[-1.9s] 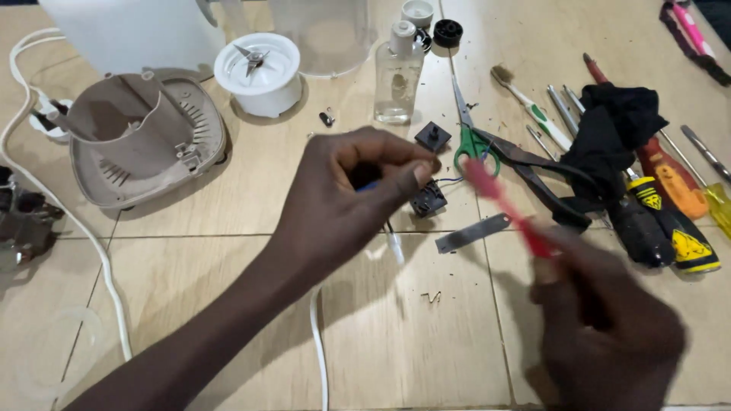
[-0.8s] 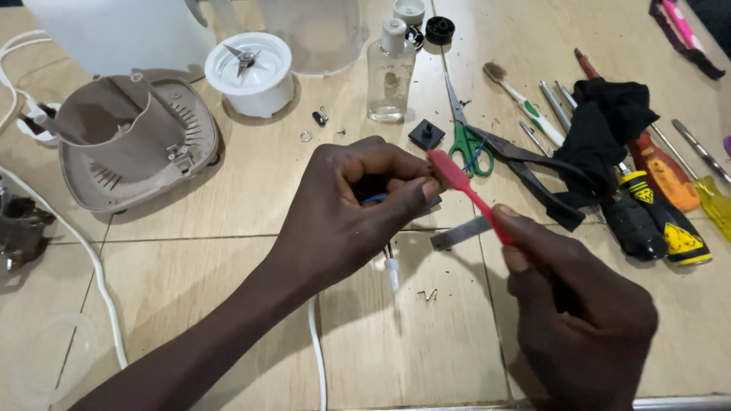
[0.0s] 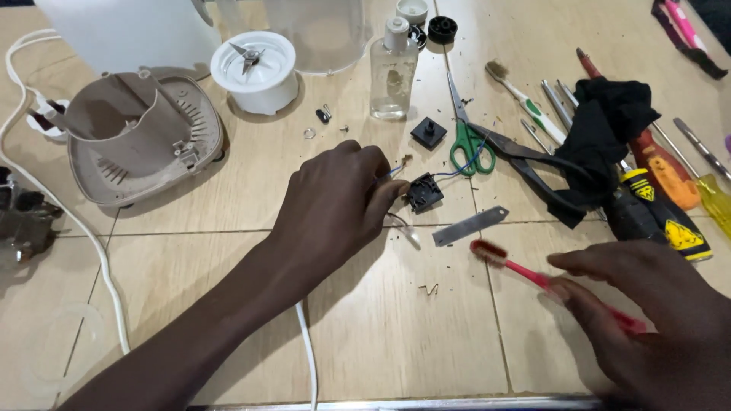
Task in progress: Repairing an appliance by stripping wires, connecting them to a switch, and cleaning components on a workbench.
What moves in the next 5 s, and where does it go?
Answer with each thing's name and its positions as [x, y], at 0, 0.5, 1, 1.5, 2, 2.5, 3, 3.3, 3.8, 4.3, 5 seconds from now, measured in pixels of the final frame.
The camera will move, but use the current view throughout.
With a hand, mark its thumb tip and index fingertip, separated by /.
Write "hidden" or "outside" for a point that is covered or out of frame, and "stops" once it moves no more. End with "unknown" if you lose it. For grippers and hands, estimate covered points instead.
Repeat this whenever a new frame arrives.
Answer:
black switch housing with blue wire: [424, 193] [424, 193] [424, 193] [441, 174] [440, 153] [453, 149] [450, 151] [448, 151] [448, 152] [453, 148] [437, 145]
white power cord: [303, 322] [305, 323] [367, 245] stops
small bent copper contact: [428, 290] [455, 231] [482, 170] [466, 168] [460, 158] hidden hidden hidden hidden hidden hidden
left hand: [401, 182]/[375, 193] [402, 200]/[384, 166] [398, 209]/[407, 166] [451, 202]/[419, 171] [443, 184]/[436, 143] [440, 183]/[448, 148] [434, 178]/[443, 161] [432, 177]/[442, 161] [434, 181]/[448, 165] [435, 176]/[448, 164] [417, 167]/[420, 159]
right hand: [562, 279]/[555, 255] [439, 296]/[438, 300] [491, 156]/[498, 147] [471, 172]/[460, 158] [477, 161]/[462, 154] [461, 184]/[458, 166] [464, 178]/[460, 169] [462, 183]/[461, 168] [459, 179]/[459, 172] [461, 179]/[455, 165] [487, 201]/[479, 191]

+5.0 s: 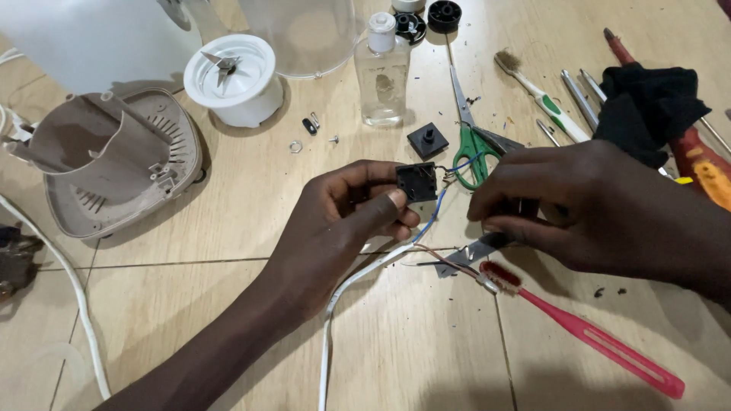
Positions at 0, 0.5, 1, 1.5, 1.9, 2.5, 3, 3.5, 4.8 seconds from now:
black switch housing with blue wire: [417, 183] [422, 187] [420, 198] [418, 210] [425, 186] [432, 193] stops
small bent copper contact: hidden hidden hidden [505, 198] [476, 181] [444, 194] [446, 198] [455, 196] [444, 202]
left hand: [404, 195]/[410, 182] [411, 202]/[418, 186] [409, 214]/[425, 188] [413, 232]/[451, 199] [411, 206]/[426, 177] [422, 215]/[438, 181] [418, 212]/[436, 184] [418, 211]/[437, 182] [418, 214]/[432, 189]
right hand: [487, 231]/[478, 219] [472, 234]/[466, 240] [505, 171]/[494, 166] [529, 195]/[515, 176] [502, 166]/[492, 164] [461, 203]/[464, 187] [465, 200]/[464, 194] [470, 208]/[471, 180] [461, 211]/[454, 195]

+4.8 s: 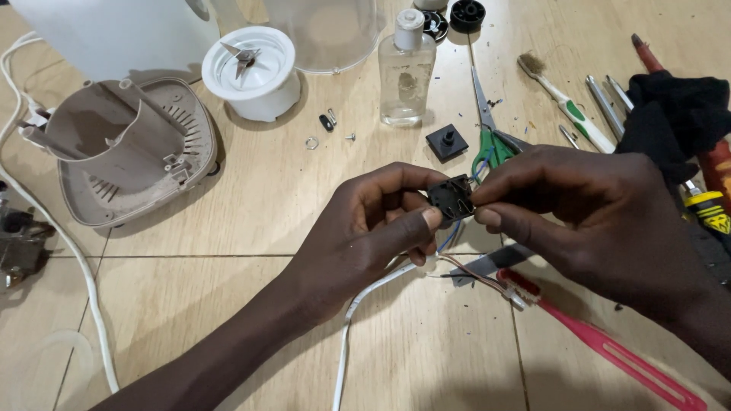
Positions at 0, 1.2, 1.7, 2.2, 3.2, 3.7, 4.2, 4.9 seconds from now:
black switch housing with blue wire: [452, 200] [458, 214] [457, 218] [454, 215] [452, 219] [452, 217] [446, 215] [451, 220]
small bent copper contact: [465, 205] [464, 234] [465, 236] [464, 233] [462, 227] hidden hidden hidden
left hand: [439, 217]/[453, 192] [458, 227]/[471, 208] [457, 235]/[473, 202] [457, 229]/[473, 205] [437, 206]/[473, 188] [456, 228]/[472, 196] [452, 222]/[464, 199] [439, 202]/[475, 192]
right hand: [482, 216]/[476, 199] [476, 249]/[469, 207] [481, 247]/[475, 205] [480, 244]/[478, 211] [477, 231]/[478, 222] [482, 229]/[474, 223] [486, 231]/[474, 214] [484, 237]/[477, 207]

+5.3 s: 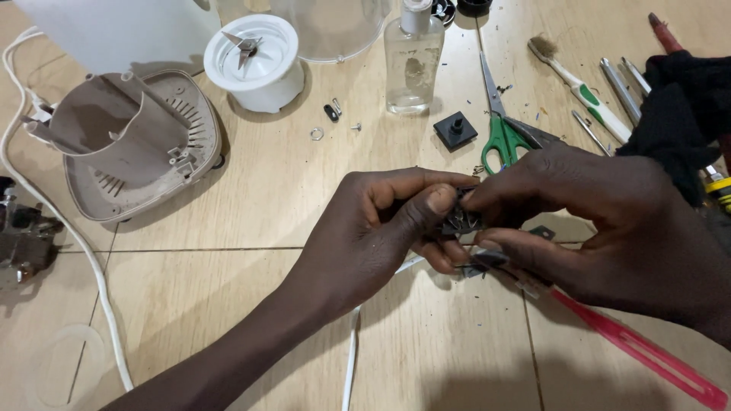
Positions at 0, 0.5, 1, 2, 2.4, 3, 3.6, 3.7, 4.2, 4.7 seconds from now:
black switch housing with blue wire: [460, 216] [457, 224] [457, 224] [460, 217] [459, 219] [465, 218] [466, 213] [467, 214] [463, 211] [443, 200]
left hand: [450, 194]/[486, 185] [454, 196]/[487, 201] [454, 191]/[491, 206] [474, 251]/[494, 192] [477, 254]/[494, 193] [479, 254]/[498, 200] [481, 246]/[499, 196] [483, 247]/[499, 197] [479, 244]/[495, 191] [475, 229]/[454, 184]
right hand: [486, 243]/[475, 198] [476, 253]/[468, 222] [478, 253]/[462, 227] [483, 254]/[470, 209] [483, 257]/[471, 223] [493, 254]/[484, 234] [501, 242]/[509, 233] [496, 242]/[501, 234] [505, 223]/[501, 216] [471, 293]/[483, 276]

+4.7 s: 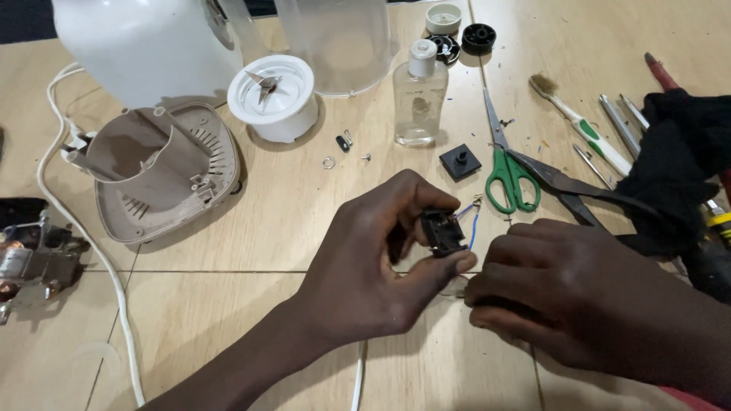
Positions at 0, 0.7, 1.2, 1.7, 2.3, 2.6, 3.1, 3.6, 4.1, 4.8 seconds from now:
black switch housing with blue wire: [442, 232] [443, 214] [444, 213] [436, 183] [502, 218] [673, 128] [539, 207] [527, 207] [515, 208] [508, 208]
white power cord: [362, 349] [362, 349] [362, 349] [362, 349] [362, 344] [359, 361] [358, 379] [327, 383] [318, 404] [338, 356]
left hand: [472, 261]/[453, 216] [475, 245]/[403, 240] [464, 238]/[412, 230] [424, 195]/[442, 208] [462, 232]/[459, 241] [458, 246]/[447, 246] [486, 229]/[467, 215] [484, 247]/[450, 214] [431, 237]/[427, 237] [444, 217]/[463, 193]
right hand: [471, 320]/[484, 304] [470, 319]/[472, 303] [473, 333]/[470, 317] [466, 326]/[470, 317] [517, 246]/[499, 218] [629, 159]/[665, 147] [543, 225]/[557, 190] [521, 251]/[561, 195] [516, 249]/[527, 192] [515, 239]/[517, 186]

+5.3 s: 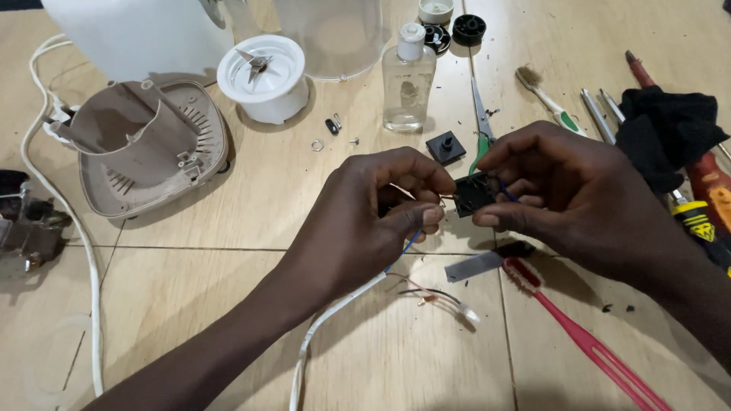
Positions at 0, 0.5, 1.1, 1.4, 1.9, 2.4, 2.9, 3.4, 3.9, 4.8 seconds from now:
black switch housing with blue wire: [473, 194] [462, 208] [462, 216] [460, 222] [466, 217] [467, 218] [466, 218] [466, 220] [467, 221] [472, 215]
white power cord: [320, 321] [320, 325] [315, 332] [299, 353] [306, 327] [299, 331] [301, 332] [295, 337] [302, 330] [320, 329]
left hand: [439, 212]/[453, 200] [435, 231]/[422, 184] [440, 233]/[446, 204] [435, 234]/[449, 214] [438, 231]/[427, 246] [443, 229]/[438, 229] [444, 233]/[432, 240] [445, 231]/[435, 235] [443, 238]/[443, 227] [463, 222]/[454, 235]
right hand: [485, 229]/[482, 169] [480, 230]/[466, 178] [483, 226]/[462, 186] [469, 237]/[462, 200] [478, 222]/[469, 190] [484, 213]/[466, 191] [480, 215]/[468, 189] [483, 215]/[471, 191] [478, 229]/[470, 194] [480, 222]/[470, 192]

